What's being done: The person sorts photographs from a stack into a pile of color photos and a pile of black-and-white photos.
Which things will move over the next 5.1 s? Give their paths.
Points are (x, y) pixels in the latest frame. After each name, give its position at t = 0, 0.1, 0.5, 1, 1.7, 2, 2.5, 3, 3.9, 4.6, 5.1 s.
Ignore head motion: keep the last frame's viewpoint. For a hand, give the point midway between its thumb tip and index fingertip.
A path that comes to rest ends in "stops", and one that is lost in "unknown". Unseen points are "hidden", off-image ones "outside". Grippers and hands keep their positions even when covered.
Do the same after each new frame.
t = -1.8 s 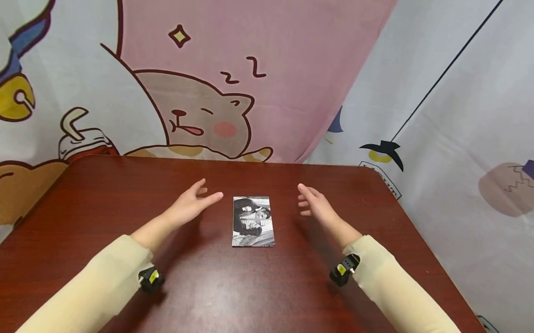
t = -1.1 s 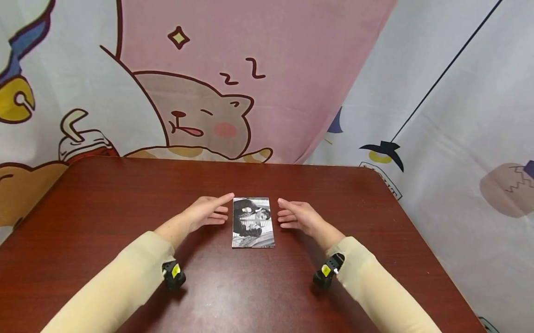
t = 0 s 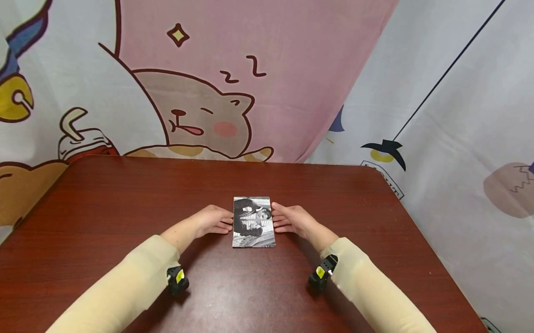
black-and-white photo of dark-haired people: (254, 221) (254, 221) (253, 220) (254, 216) (249, 209) (244, 208) (227, 205) (214, 209) (195, 213) (195, 217) (200, 229)
left hand: (239, 217) (238, 218) (237, 216) (241, 214) (239, 208) (233, 205) (218, 203) (205, 206) (189, 211) (185, 212) (192, 204)
right hand: (278, 210) (278, 211) (277, 209) (277, 210) (270, 206) (266, 203) (250, 200) (238, 202) (221, 207) (222, 210) (228, 203)

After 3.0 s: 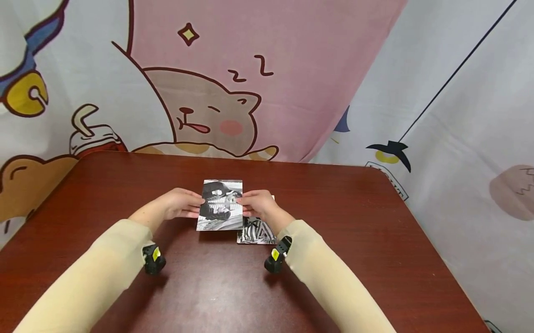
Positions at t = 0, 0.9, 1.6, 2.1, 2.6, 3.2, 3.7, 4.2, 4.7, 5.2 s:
black-and-white photo of dark-haired people: (221, 204) (203, 208) (203, 212) (208, 223) stops
black-and-white photo of couple with striped jacket: (257, 228) (257, 228) (257, 228) (257, 228) (257, 228) (257, 228) (257, 228) (259, 218) (263, 218) (265, 216)
left hand: (211, 202) (195, 207) (192, 208) (198, 200) (227, 197) (241, 202) (243, 205) (244, 205) (246, 207) (255, 207)
right hand: (243, 200) (226, 204) (228, 207) (234, 201) (254, 198) (274, 202) (281, 206) stops

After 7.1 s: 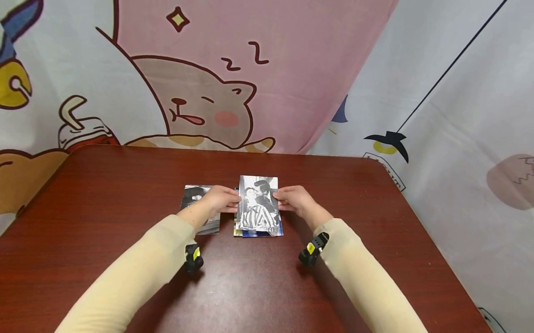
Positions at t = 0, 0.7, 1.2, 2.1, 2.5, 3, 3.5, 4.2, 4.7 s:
black-and-white photo of couple with striped jacket: (259, 203) (247, 197) (237, 195) (208, 199) (201, 204) (199, 206) (199, 206) (197, 199) (197, 199)
left hand: (247, 198) (236, 193) (225, 190) (197, 193) (190, 196) (187, 199) (185, 196) (216, 187) (241, 194)
right hand: (280, 195) (270, 190) (260, 188) (232, 192) (226, 195) (223, 198) (224, 198) (244, 190) (265, 191)

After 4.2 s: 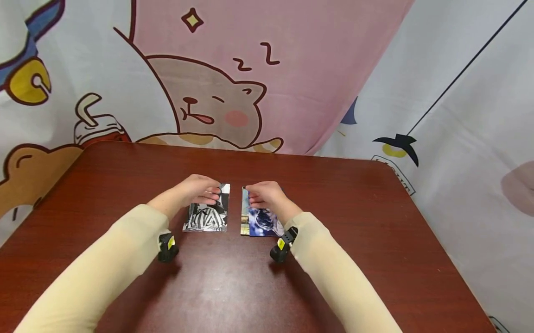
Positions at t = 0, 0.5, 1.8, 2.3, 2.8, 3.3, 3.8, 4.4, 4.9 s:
blue-purple color photo: (266, 216) (266, 216) (269, 210) (272, 206) (271, 201) (272, 200) (280, 200) (293, 199) (304, 203)
left hand: (225, 186) (249, 193) (253, 196) (257, 199) (257, 194) (259, 192) (268, 190) (283, 188) (292, 194)
right hand: (252, 189) (273, 191) (289, 200) (290, 196) (291, 191) (293, 192) (301, 192) (315, 192) (324, 195)

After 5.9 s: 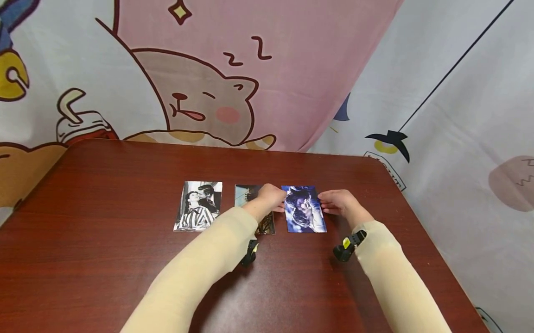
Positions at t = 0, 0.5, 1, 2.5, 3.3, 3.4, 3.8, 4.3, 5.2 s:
blue-purple color photo: (303, 208) (297, 219) stops
color photo of outdoor scene with golden tones: (264, 222) (264, 222) (264, 222) (252, 210) (256, 203) (256, 203) (254, 201) (255, 199) (271, 197)
left hand: (291, 196) (271, 182) (244, 184) (240, 196) (250, 195) (250, 194) (248, 193) (248, 192) (262, 187)
right hand: (324, 197) (316, 192) (298, 190) (280, 195) (279, 191) (279, 191) (278, 191) (278, 192) (293, 190)

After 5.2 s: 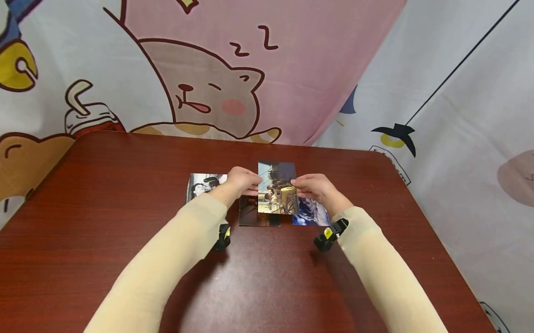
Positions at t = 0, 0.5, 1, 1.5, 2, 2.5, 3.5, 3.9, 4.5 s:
color photo of outdoor scene with golden tones: (277, 188) (288, 186) (298, 189) (305, 193) (308, 196) (310, 198) (306, 203) stops
left hand: (267, 180) (278, 179) (286, 180) (293, 185) (296, 190) (299, 191) (282, 182) (263, 173) (244, 179)
right hand: (298, 183) (308, 182) (318, 184) (323, 188) (326, 191) (329, 194) (332, 190) (317, 186) (297, 187)

